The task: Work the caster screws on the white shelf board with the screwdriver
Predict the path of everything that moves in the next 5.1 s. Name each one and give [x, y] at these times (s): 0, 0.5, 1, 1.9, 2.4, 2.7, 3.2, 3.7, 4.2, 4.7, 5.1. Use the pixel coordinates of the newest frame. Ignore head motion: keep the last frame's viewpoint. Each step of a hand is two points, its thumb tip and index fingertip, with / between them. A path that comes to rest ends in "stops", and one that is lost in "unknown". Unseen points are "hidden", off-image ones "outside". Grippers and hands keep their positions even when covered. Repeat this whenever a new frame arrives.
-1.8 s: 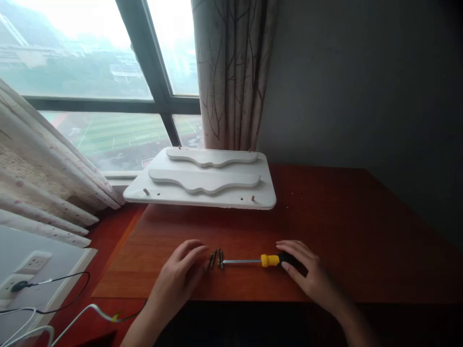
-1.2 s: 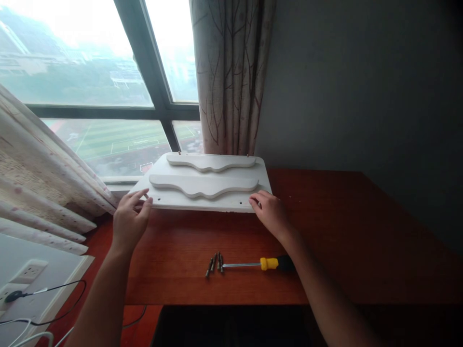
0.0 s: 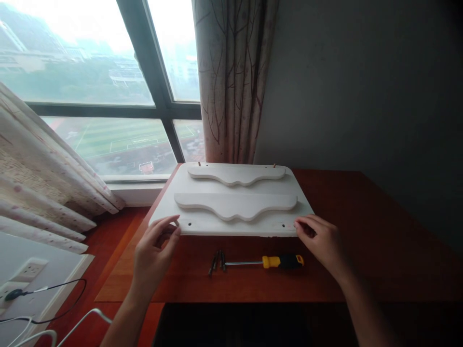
white shelf board with casters: [235, 199] [242, 203] stops
left hand: [181, 230]/[180, 218] [189, 237]/[189, 225] [179, 237]/[178, 227] [209, 268]/[213, 264] [211, 267]/[215, 268] [214, 267]/[218, 266] [217, 266]/[221, 267] [217, 268]/[220, 273] [217, 269]/[221, 274] [216, 271]/[221, 268] [216, 272]/[222, 267]
right hand: [298, 224]/[293, 226] [309, 229]/[306, 232] [315, 238]/[309, 232] [283, 267]/[272, 257] [283, 267]/[272, 258] [283, 267]/[273, 259] [283, 266]/[273, 258] [284, 267]/[273, 260] [283, 269]/[273, 261] stops

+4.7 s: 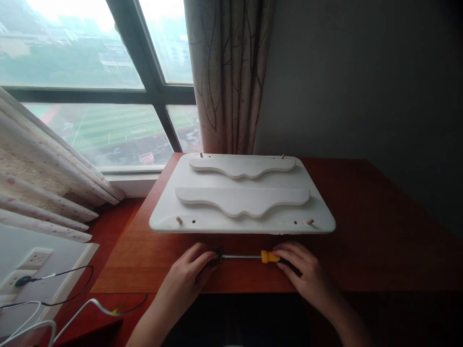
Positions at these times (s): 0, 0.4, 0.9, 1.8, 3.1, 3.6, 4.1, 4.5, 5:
white scalloped rail: [243, 168] [243, 168] [243, 168] [242, 167] [241, 145] [242, 145] [243, 145] [242, 150] [242, 151]
left hand: [212, 263]/[218, 259] [213, 264]/[218, 259] [190, 246]/[197, 238] [196, 171]/[195, 160] [198, 148]/[197, 144] [199, 145]/[198, 146] [201, 147]/[199, 147] [200, 154]/[197, 149] [200, 155]/[197, 151]
right hand: [282, 261]/[272, 255] [282, 262]/[271, 253] [304, 249]/[296, 238] [287, 171]/[285, 160] [284, 149]/[283, 144] [283, 146]/[283, 147] [284, 148]/[285, 146] [286, 155]/[286, 150] [287, 156]/[286, 150]

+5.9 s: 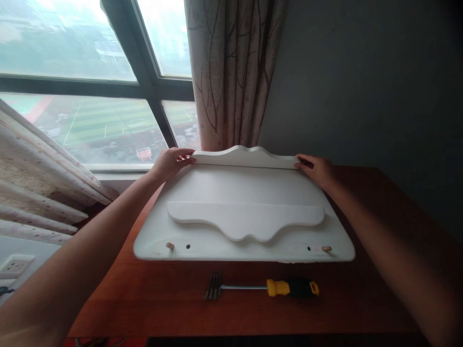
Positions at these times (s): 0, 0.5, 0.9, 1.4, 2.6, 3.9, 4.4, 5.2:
white scalloped rail: [246, 218] [246, 218] [246, 218] [246, 218] [247, 204] [250, 229] [253, 235] [251, 240]
left hand: [196, 160]/[195, 155] [196, 160]/[195, 155] [196, 160]/[196, 157] [183, 184]/[186, 177] [182, 211]/[187, 195] [164, 237]/[167, 218] [162, 246]/[163, 225] [162, 248]/[163, 229]
right hand: [295, 165]/[293, 159] [295, 165]/[291, 161] [294, 167]/[291, 159] [326, 208]/[318, 195] [316, 212]/[309, 198] [339, 239]/[329, 225] [345, 250]/[337, 234] [339, 253]/[330, 237]

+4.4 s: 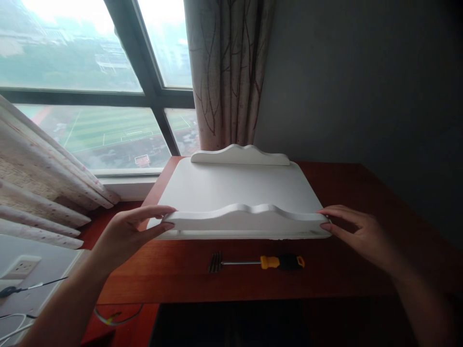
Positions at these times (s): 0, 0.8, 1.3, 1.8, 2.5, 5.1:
white scalloped rail: [247, 218] [246, 222] [247, 223] [245, 224] [245, 224] [249, 236]
left hand: [171, 225]/[170, 211] [172, 227]/[171, 214] [173, 229]/[173, 216] [165, 238]/[168, 222] [214, 271]/[219, 262] [173, 187]/[175, 178]
right hand: [323, 225]/[317, 214] [318, 228]/[312, 218] [316, 228]/[310, 217] [328, 243]/[321, 234] [281, 268]/[272, 253] unknown

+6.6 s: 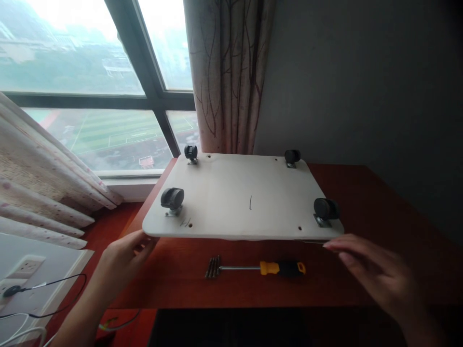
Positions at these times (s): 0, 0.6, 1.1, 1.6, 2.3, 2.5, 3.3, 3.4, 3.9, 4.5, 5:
yellow and black screwdriver: [268, 268] [269, 267] [278, 264] [292, 271] [296, 277] [298, 278] [356, 229] [375, 213] [364, 197] [355, 197] [337, 204]
dark metal screw: [218, 266] [218, 266] hidden hidden [237, 262] [239, 262] [293, 240] [298, 227] [304, 222] [302, 222] [299, 226]
left hand: [157, 239]/[156, 239] [209, 272]/[215, 267] [219, 266]/[225, 260] [230, 260]/[237, 259] [237, 262]/[240, 261] [237, 262]/[241, 261] [295, 246]/[299, 245] [301, 231]/[305, 231] [308, 220]/[310, 222] [303, 223]/[305, 225] [298, 225]/[302, 223]
right hand: [339, 253]/[330, 243] [287, 275]/[276, 261] [294, 273]/[286, 259] [310, 280]/[302, 265] [317, 288]/[307, 271] [319, 289]/[309, 272] unknown

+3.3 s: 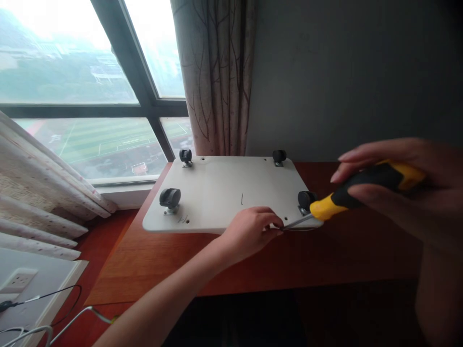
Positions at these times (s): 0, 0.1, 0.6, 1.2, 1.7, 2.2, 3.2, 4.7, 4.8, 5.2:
yellow and black screwdriver: [314, 207] [321, 192] [321, 183] [318, 185] [307, 192] [308, 197] [304, 197] hidden [303, 232] [293, 250]
dark metal screw: [279, 228] [284, 217] [289, 213] [288, 214] [286, 217] [286, 217] [282, 218] stops
left hand: [280, 233]/[284, 232] [285, 220]/[289, 220] [292, 211]/[294, 213] [288, 214]/[290, 216] [284, 216]/[288, 215] [228, 233]/[237, 231] [200, 253]/[210, 238] [203, 263]/[213, 254] [206, 267]/[215, 260] [210, 267]/[218, 263]

